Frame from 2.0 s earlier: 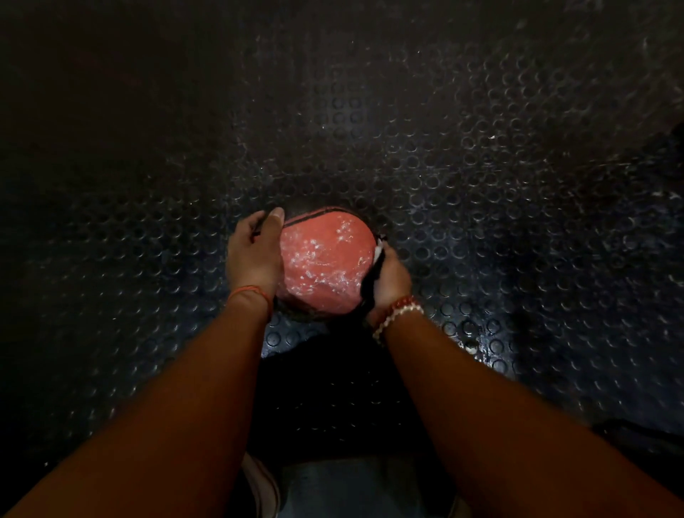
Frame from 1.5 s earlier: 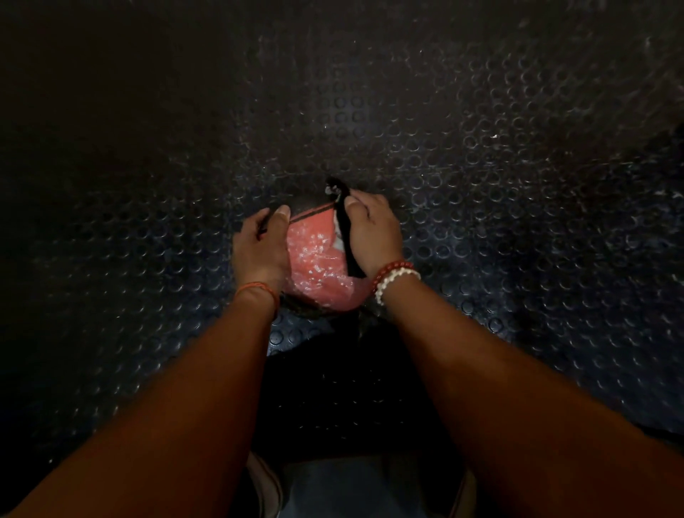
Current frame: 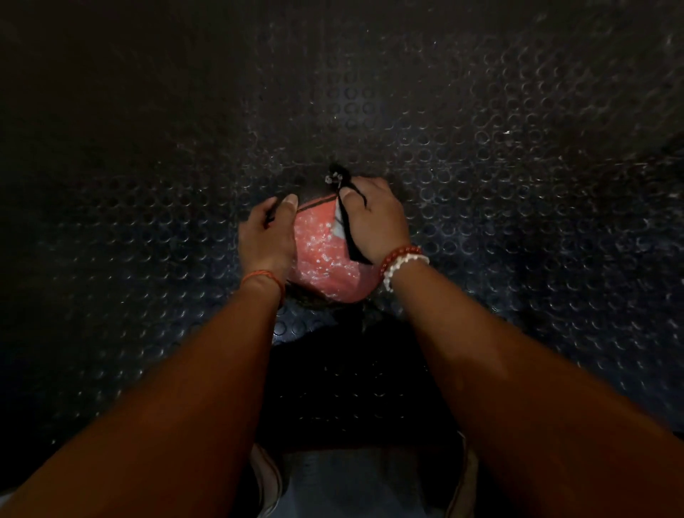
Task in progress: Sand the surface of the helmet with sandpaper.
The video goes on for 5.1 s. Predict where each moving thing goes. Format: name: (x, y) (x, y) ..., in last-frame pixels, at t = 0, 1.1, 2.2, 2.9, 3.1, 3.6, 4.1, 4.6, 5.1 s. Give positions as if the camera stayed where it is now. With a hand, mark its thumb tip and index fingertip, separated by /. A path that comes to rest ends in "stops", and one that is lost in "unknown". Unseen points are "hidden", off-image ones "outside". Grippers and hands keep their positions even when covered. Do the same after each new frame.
black cloth with white patch: (348, 215) (362, 243) (344, 219) (342, 224) (371, 226) (346, 223) (368, 257) (371, 237) (353, 247)
left hand: (294, 196)/(286, 201) (293, 196)/(283, 201) (294, 191)/(290, 201) (290, 188)/(288, 198) (287, 187)/(287, 197) stops
right hand: (344, 188)/(338, 186) (369, 219)/(374, 215) (344, 195)/(344, 180) (344, 202)/(343, 183) (372, 196)/(356, 207) (346, 220)/(353, 193) (387, 227)/(380, 228) (381, 204)/(366, 210) (374, 218)/(384, 211)

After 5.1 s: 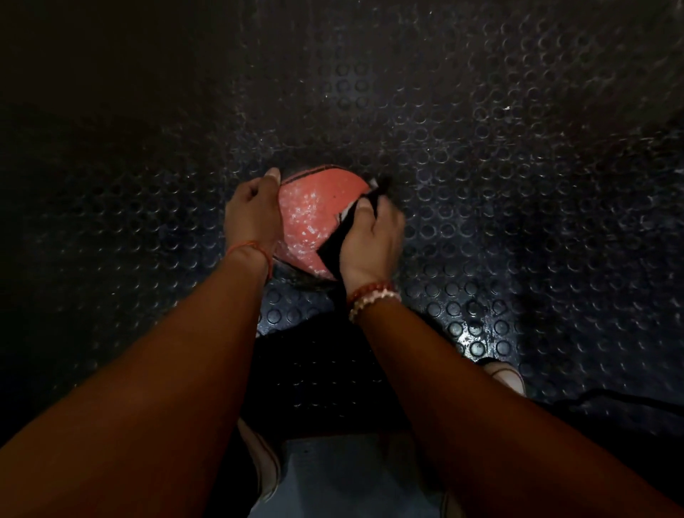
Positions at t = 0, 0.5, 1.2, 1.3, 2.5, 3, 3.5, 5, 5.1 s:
orange and black ball: (318, 222) (322, 225) (319, 226) (318, 235) (320, 223) (324, 224) (326, 226) (333, 235) (334, 235)
black cloth with white patch: (346, 231) (369, 258) (377, 237) (377, 237) (347, 214) (374, 220) (338, 195) (354, 195) (370, 200)
left hand: (272, 168)/(278, 179) (271, 168)/(274, 178) (272, 173)/(290, 193) (267, 183)/(277, 203) (280, 170)/(291, 190) (288, 167)/(288, 175) (285, 175)/(288, 177) (286, 190)/(292, 178) (286, 186)/(292, 177)
right hand: (367, 200)/(378, 193) (382, 223)/(363, 229) (373, 211)/(360, 217) (373, 210)/(357, 221) (347, 210)/(362, 181) (379, 186)/(369, 191) (336, 159)/(329, 169) (339, 165)/(334, 178) (361, 173)/(349, 185)

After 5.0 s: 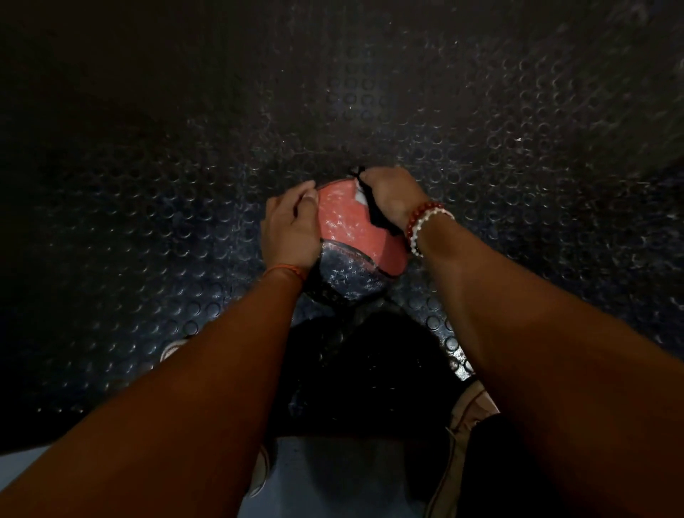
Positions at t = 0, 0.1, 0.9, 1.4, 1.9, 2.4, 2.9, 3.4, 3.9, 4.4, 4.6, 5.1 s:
orange and black ball: (348, 240) (348, 241) (348, 240) (350, 241) (352, 238) (340, 239) (339, 233) (340, 233) (331, 225) (334, 244) (338, 236) (342, 227)
black cloth with white patch: (373, 205) (386, 211) (388, 212) (368, 217) (395, 254) (387, 215) (362, 221) (395, 251) (370, 223) (394, 258) (376, 255) (378, 209)
left hand: (309, 193)/(314, 182) (310, 190)/(315, 182) (312, 185)/(316, 179) (317, 187)/(320, 179) (311, 183)/(316, 179) (298, 191)/(306, 185) (290, 184)/(297, 184) (284, 185)/(297, 189) (270, 203)/(290, 200) (293, 183)/(301, 210) (299, 179)/(297, 194) (314, 175)/(308, 183)
right hand: (362, 175)/(356, 186) (381, 185)/(367, 195) (384, 185)/(374, 197) (371, 194)/(369, 180) (412, 221)/(392, 225) (380, 185)/(365, 202) (363, 211)/(376, 191) (399, 217)/(382, 222) (381, 187)/(376, 185) (392, 228)/(376, 233) (393, 220)/(382, 230) (377, 178)/(364, 180)

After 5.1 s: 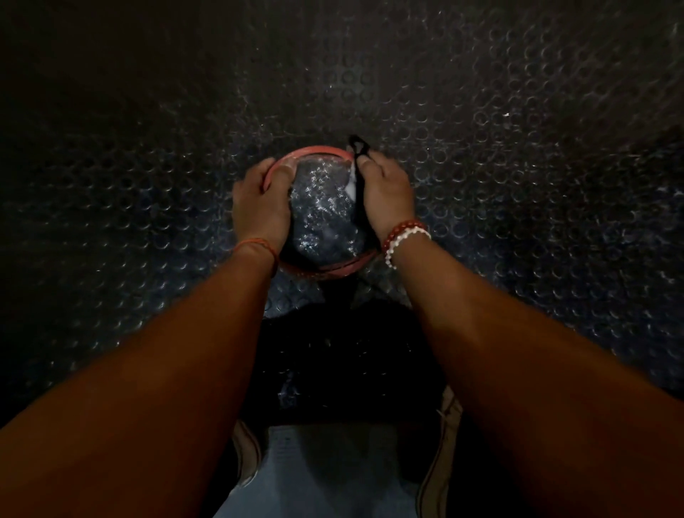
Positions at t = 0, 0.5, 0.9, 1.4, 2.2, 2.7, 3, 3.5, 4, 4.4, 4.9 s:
black cloth with white patch: (360, 191) (352, 197) (377, 213) (358, 182) (356, 180) (337, 189) (349, 186) (332, 190) (344, 203) (360, 191) (336, 198)
left hand: (290, 158)/(286, 167) (301, 148)/(292, 155) (301, 150)/(293, 157) (303, 155)/(295, 158) (295, 149)/(294, 155) (290, 153)/(290, 157) (296, 152)/(294, 157) (287, 162)/(285, 158) stops
right hand: (357, 159)/(344, 162) (351, 193)/(374, 169) (386, 179)/(371, 185) (355, 147)/(342, 166) (356, 147)/(340, 162) (336, 185)/(339, 158) (345, 143)/(339, 146) (338, 170)/(331, 149) (350, 200)/(355, 174) (361, 154)/(344, 170) (335, 200)/(345, 169)

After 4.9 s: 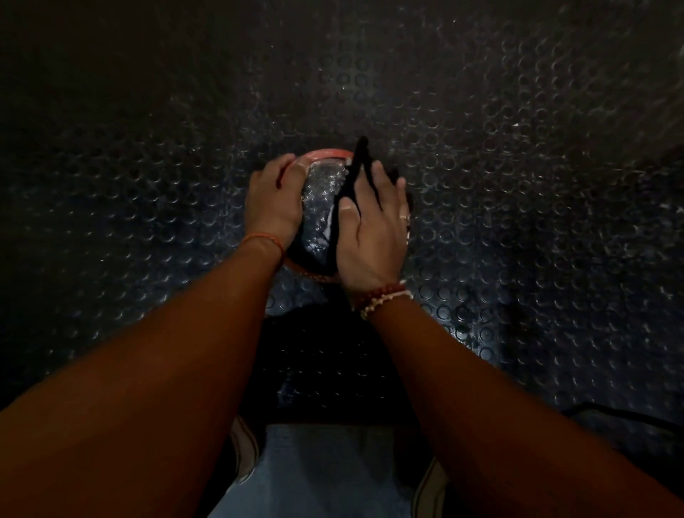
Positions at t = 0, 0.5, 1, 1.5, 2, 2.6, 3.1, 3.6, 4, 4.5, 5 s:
black cloth with white patch: (348, 199) (381, 239) (371, 199) (352, 236) (348, 186) (359, 221) (376, 188) (353, 192) (381, 201) (352, 193) (375, 230)
right hand: (348, 201)/(358, 170) (395, 202)/(377, 207) (381, 158)/(366, 164) (381, 213)/(397, 213) (352, 155)/(350, 141) (370, 201)/(390, 193) (375, 156)/(362, 166) (357, 176)/(369, 153) (386, 167)/(366, 177) (359, 173)/(372, 153) (396, 196)/(378, 201)

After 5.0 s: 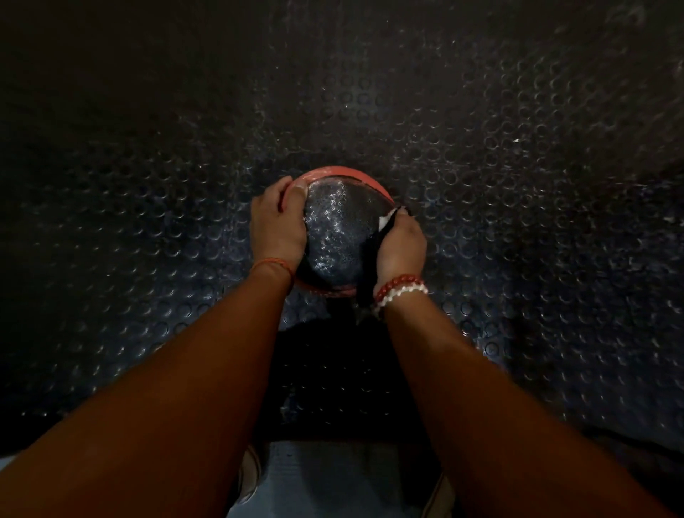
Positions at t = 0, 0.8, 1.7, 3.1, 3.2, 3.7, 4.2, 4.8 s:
orange and black ball: (337, 232) (329, 228) (321, 225) (330, 212) stops
black cloth with white patch: (378, 246) (364, 251) (349, 245) (366, 194) (380, 201) (356, 189) (354, 195) (355, 200)
left hand: (299, 181)/(296, 180) (279, 181)/(289, 183) (268, 174)/(285, 188) (289, 166)/(297, 153) (290, 166)/(298, 153) stops
right hand: (399, 212)/(382, 216) (389, 221)/(379, 224) (376, 218)/(381, 216) (374, 161)/(359, 160) (386, 167)/(369, 173) (360, 155)/(353, 157) (352, 182)/(362, 158) (352, 194)/(362, 171)

